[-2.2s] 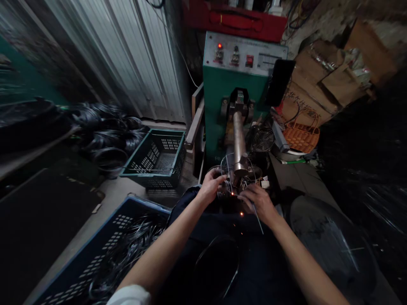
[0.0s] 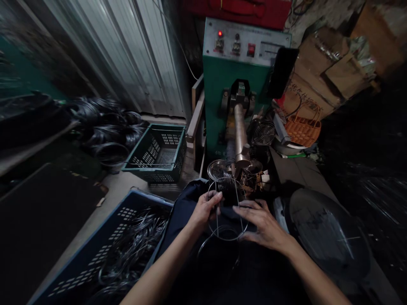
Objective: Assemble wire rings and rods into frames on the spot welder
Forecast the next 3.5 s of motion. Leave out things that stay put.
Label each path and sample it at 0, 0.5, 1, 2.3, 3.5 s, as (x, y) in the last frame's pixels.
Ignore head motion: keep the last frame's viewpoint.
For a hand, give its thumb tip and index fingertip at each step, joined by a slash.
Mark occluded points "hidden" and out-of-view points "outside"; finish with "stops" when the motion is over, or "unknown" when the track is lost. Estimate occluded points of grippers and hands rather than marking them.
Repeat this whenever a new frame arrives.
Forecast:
wire ring with cross rods: (228, 208) (227, 206) (222, 169) (252, 186) (261, 179)
straight metal rod: (239, 204) (239, 202) (232, 168) hidden hidden
left hand: (223, 192)/(221, 201) (222, 191)/(221, 199) (221, 160)/(216, 165) (230, 222)/(229, 215) (213, 225)/(214, 221)
right hand: (240, 239)/(232, 209) (240, 235)/(232, 208) (235, 164)/(236, 168) (256, 179)/(259, 181) (271, 183)/(272, 183)

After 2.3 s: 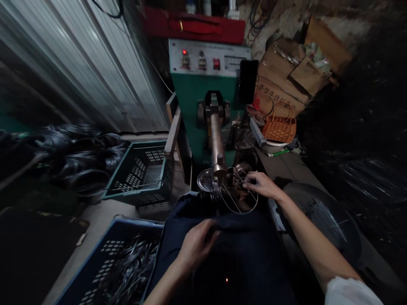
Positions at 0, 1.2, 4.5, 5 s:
wire ring with cross rods: (239, 190) (248, 181) hidden hidden
left hand: (221, 232)/(220, 225) (206, 238)/(207, 234) (226, 280)/(230, 269) (224, 277)/(229, 254)
right hand: (243, 182)/(245, 184) (258, 183)/(259, 183) unknown

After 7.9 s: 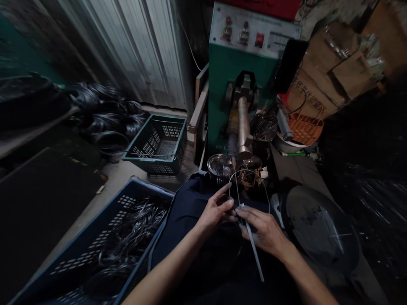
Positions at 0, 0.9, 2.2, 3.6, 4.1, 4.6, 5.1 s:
wire ring with cross rods: (249, 196) (240, 165) (225, 206) (226, 199) (226, 188) (223, 157) (226, 160)
bunch of straight metal rods: (254, 247) (257, 209) (264, 197) (257, 237) (257, 228) (263, 161) hidden
left hand: (235, 200)/(231, 184) (230, 169)/(226, 157) (223, 197)/(216, 203) (224, 189)/(217, 195) (224, 180)/(218, 184) (222, 152)/(216, 156) (224, 157)/(218, 161)
right hand: (245, 225)/(235, 211) (243, 187)/(242, 184) (256, 217)/(260, 216) (240, 224)/(234, 211) (240, 211)/(236, 196) (239, 160)/(241, 165) (240, 163)/(244, 168)

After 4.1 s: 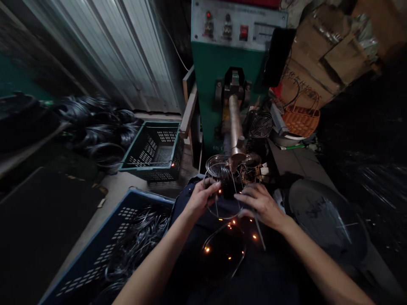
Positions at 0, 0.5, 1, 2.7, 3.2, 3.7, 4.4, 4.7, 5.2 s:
wire ring with cross rods: (225, 191) (219, 159) (222, 162) hidden hidden hidden hidden hidden hidden
bunch of straight metal rods: (259, 230) (261, 160) hidden hidden hidden hidden hidden hidden hidden
black smartphone: (277, 58) (277, 58) (277, 58) (277, 58) (269, 125) (259, 214) outside (219, 291) (223, 292)
left hand: (222, 184)/(216, 188) (217, 154)/(212, 159) (220, 159)/(214, 164) unknown
right hand: (241, 214)/(235, 199) (236, 161)/(239, 165) (237, 164)/(241, 169) unknown

